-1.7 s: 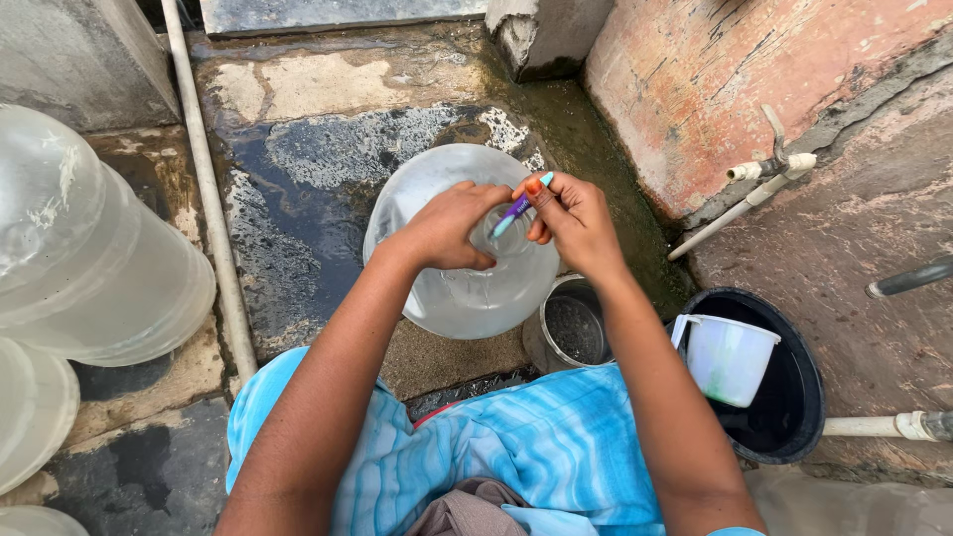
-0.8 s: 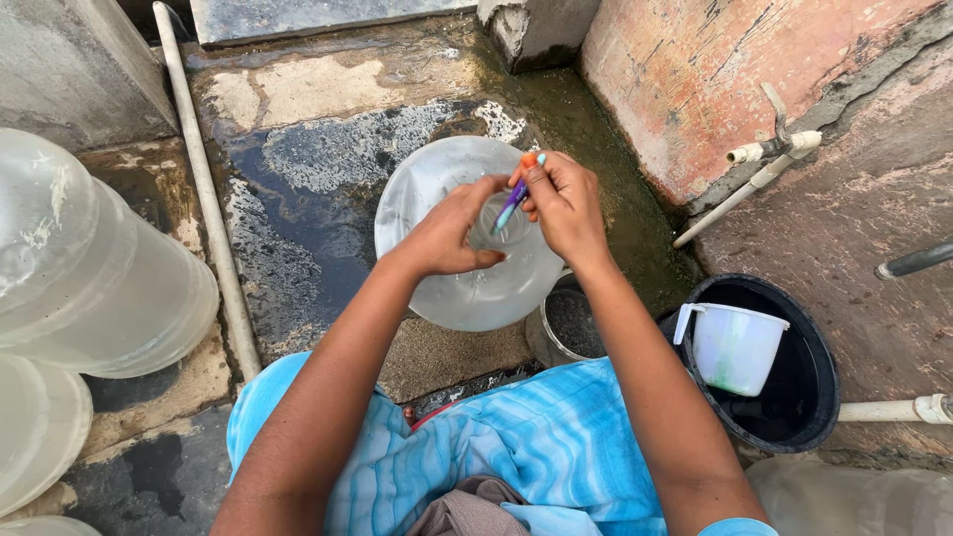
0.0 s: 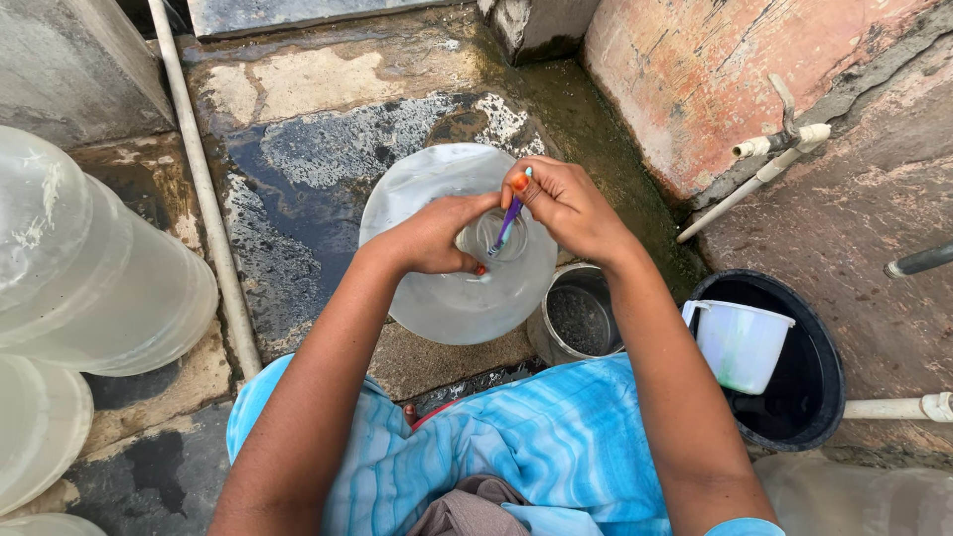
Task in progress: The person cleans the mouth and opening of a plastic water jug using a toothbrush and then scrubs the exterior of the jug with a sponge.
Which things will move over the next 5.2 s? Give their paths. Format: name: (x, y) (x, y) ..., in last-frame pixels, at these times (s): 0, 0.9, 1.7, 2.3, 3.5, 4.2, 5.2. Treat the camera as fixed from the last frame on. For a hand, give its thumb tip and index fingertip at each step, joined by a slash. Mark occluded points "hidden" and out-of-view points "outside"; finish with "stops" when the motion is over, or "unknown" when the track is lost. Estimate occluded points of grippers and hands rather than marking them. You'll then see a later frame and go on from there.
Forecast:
large clear plastic water jug: (459, 244) (464, 230) (468, 238) (464, 229) (467, 222) (469, 236) (460, 244)
purple and teal toothbrush: (511, 214) (519, 193) (500, 219) (520, 197) (519, 195) (500, 242) (511, 220)
left hand: (479, 275)/(511, 198) (515, 229)/(489, 176) (522, 285)/(513, 197) (497, 256)/(493, 189) (511, 234)/(490, 176) (484, 275)/(513, 210) (478, 278)/(500, 214)
right hand: (511, 186)/(512, 200) (549, 164)/(527, 179) (504, 225)/(501, 206) (555, 168)/(531, 182) (537, 167)/(523, 183) (509, 243)/(506, 231) (531, 190)/(519, 205)

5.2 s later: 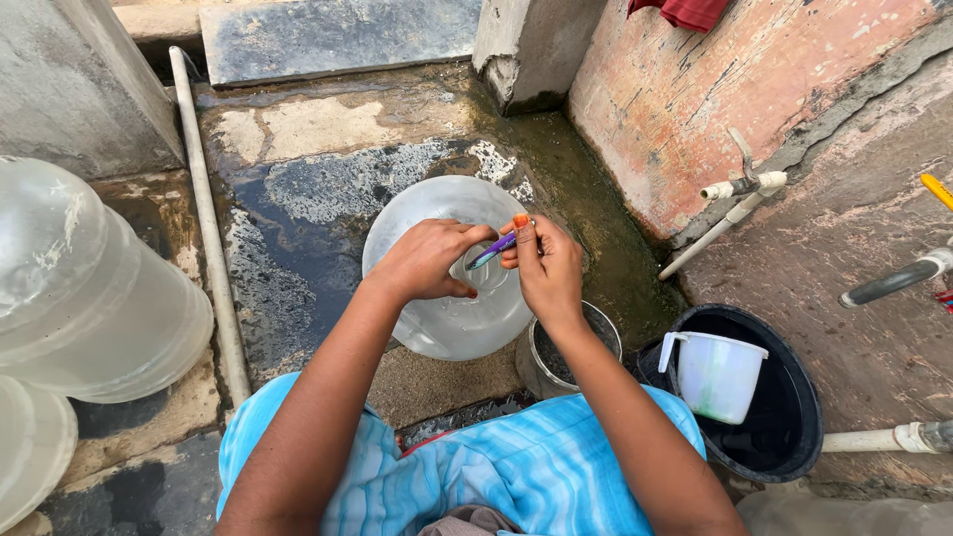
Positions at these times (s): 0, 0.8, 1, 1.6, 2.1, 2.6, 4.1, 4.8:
large clear plastic water jug: (451, 268) (460, 263) (458, 260) (463, 256) (463, 250) (461, 259) (461, 261) (450, 260)
purple and teal toothbrush: (499, 246) (478, 248) (485, 242) (510, 227) (500, 232) (500, 239) (488, 239) (539, 222)
left hand: (468, 301)/(490, 240) (468, 289)/(480, 239) (471, 285)/(491, 211) (467, 281)/(494, 232) (497, 266)/(482, 207) (483, 286)/(493, 220) stops
right hand: (517, 218)/(507, 232) (469, 221)/(475, 217) (489, 192)/(490, 195) (533, 196)/(522, 209) (507, 205)/(503, 208) (517, 207)/(507, 207) (497, 211)/(496, 215) (577, 185)/(560, 193)

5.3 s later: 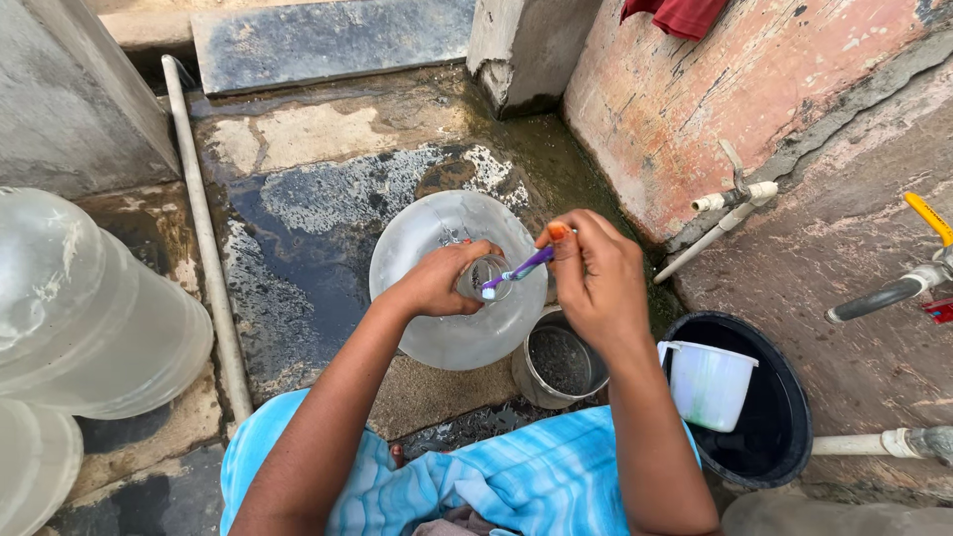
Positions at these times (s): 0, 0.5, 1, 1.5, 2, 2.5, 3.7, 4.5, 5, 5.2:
large clear plastic water jug: (457, 280) (456, 276) (462, 271) (452, 282) (452, 272) (453, 281) (454, 281) (447, 276) (443, 280) (435, 281)
purple and teal toothbrush: (527, 266) (519, 274) (525, 271) (517, 276) (521, 279) (529, 271) (495, 278) (515, 274) stops
left hand: (479, 309)/(499, 257) (478, 305)/(500, 254) (502, 293)/(494, 236) (467, 316)/(489, 256) (471, 307)/(491, 249) (484, 312)/(495, 253) (479, 311)/(495, 261) (501, 298)/(494, 240) (488, 300)/(493, 240) (475, 313)/(494, 252)
right hand: (553, 232)/(544, 247) (544, 249)/(538, 255) (547, 256)/(545, 259) (545, 254)/(536, 258) (548, 264)/(542, 269) (554, 248)/(548, 257) (503, 257)/(503, 253) (527, 263)/(529, 262) (544, 252)/(539, 254) (536, 247)/(535, 254)

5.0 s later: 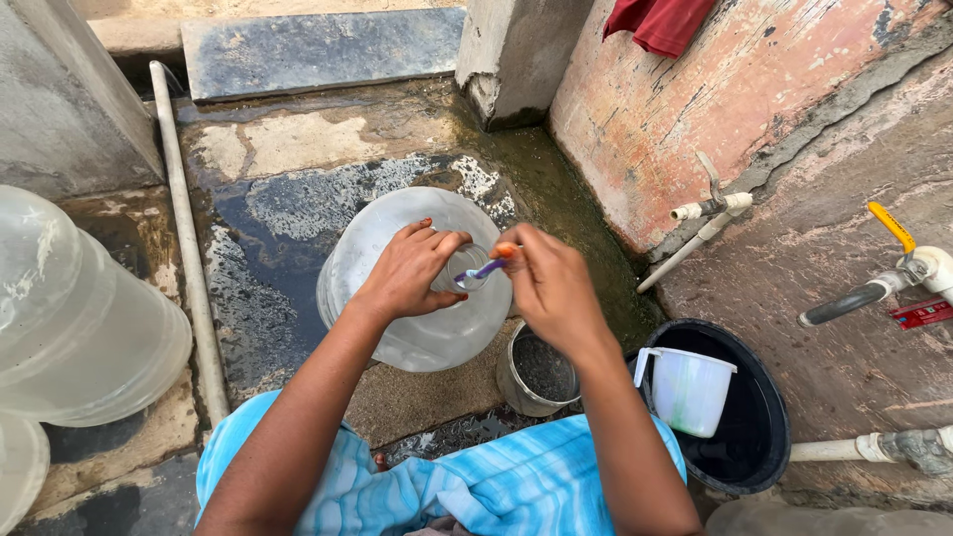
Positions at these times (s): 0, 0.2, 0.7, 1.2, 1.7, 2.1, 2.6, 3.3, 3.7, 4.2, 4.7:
large clear plastic water jug: (417, 280) (409, 282) (417, 275) (424, 266) (437, 280) (438, 271) (427, 288) (425, 276) (419, 272) (422, 267) (427, 266)
purple and teal toothbrush: (487, 268) (483, 272) (485, 271) (489, 258) (483, 263) (463, 263) (469, 273) (488, 285) (463, 280) (473, 267) (488, 266)
left hand: (461, 300)/(466, 240) (449, 313)/(468, 253) (445, 305)/(469, 251) (462, 290)/(454, 236) (451, 306)/(460, 249) (473, 302)/(453, 231) (461, 314)/(466, 257) (450, 318)/(472, 263) (449, 314)/(473, 257) (448, 309)/(475, 257) (455, 300)/(462, 237)
right hand: (510, 249)/(507, 252) (503, 244)/(502, 251) (501, 245)/(499, 252) (516, 234)/(507, 239) (507, 237)/(499, 243) (471, 239)/(469, 239) (481, 241)/(478, 249) (508, 275)/(512, 280) (474, 264)/(482, 268) (487, 240)/(492, 256) (518, 241)/(518, 255)

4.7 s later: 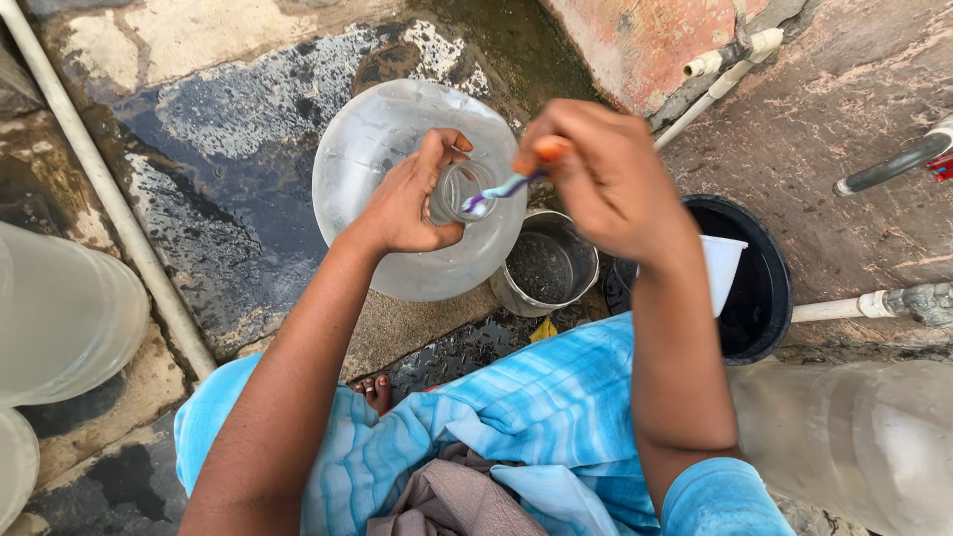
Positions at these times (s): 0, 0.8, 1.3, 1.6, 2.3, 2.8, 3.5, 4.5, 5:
purple and teal toothbrush: (509, 186) (490, 175) (479, 193) (498, 202) (472, 186) (482, 173) (507, 186) (500, 179) (485, 192)
left hand: (458, 228)/(459, 148) (481, 207)/(464, 143) (460, 236)/(472, 162) (457, 234)/(474, 164) (457, 237)/(477, 162) (476, 219)/(465, 145) (453, 235)/(474, 163) (470, 219)/(465, 151) (455, 236)/(471, 159)
right hand: (549, 149)/(546, 167) (495, 156)/(494, 169) (486, 171)/(487, 177) (527, 179)/(526, 196) (471, 166)/(475, 176) (475, 143)/(479, 155) (521, 173)/(539, 182) (507, 172)/(528, 171) (492, 180)/(512, 181)

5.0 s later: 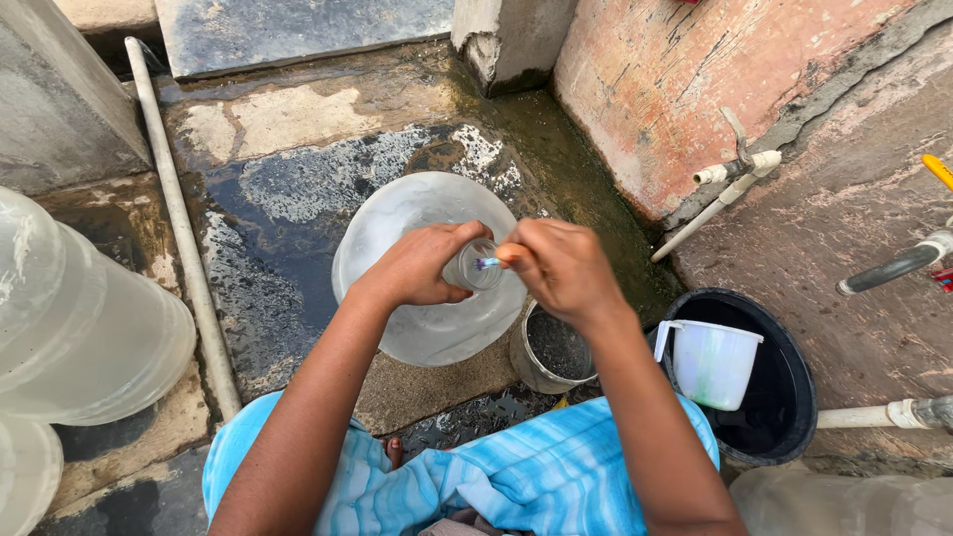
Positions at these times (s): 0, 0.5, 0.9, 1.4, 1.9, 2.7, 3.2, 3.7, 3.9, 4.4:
large clear plastic water jug: (429, 268) (431, 261) (424, 275) (429, 273) (430, 261) (453, 240) (426, 250) (367, 256) (352, 256) (340, 259)
purple and teal toothbrush: (496, 262) (495, 248) (476, 265) (478, 266) (588, 297) (546, 345) stops
yellow sponge: (554, 406) (554, 406) (554, 406) (554, 406) (554, 406) (554, 426) (610, 375) (403, 315) (404, 268) (354, 286)
left hand: (467, 299)/(486, 234) (481, 283)/(474, 222) (462, 306)/(479, 241) (463, 306)/(488, 239) (459, 291)/(486, 227) (483, 261)/(498, 208) (490, 267)/(481, 205) (426, 252)/(395, 197) (386, 255)/(371, 204) (353, 259)/(353, 203)
right hand: (499, 252)/(517, 254) (501, 224)/(512, 236) (472, 248)/(485, 250) (464, 246)/(485, 249) (595, 270)/(595, 274) (546, 441)/(563, 427) (608, 370)/(615, 366) (400, 344)/(412, 302) (411, 293)/(429, 252) (398, 301)/(393, 288)

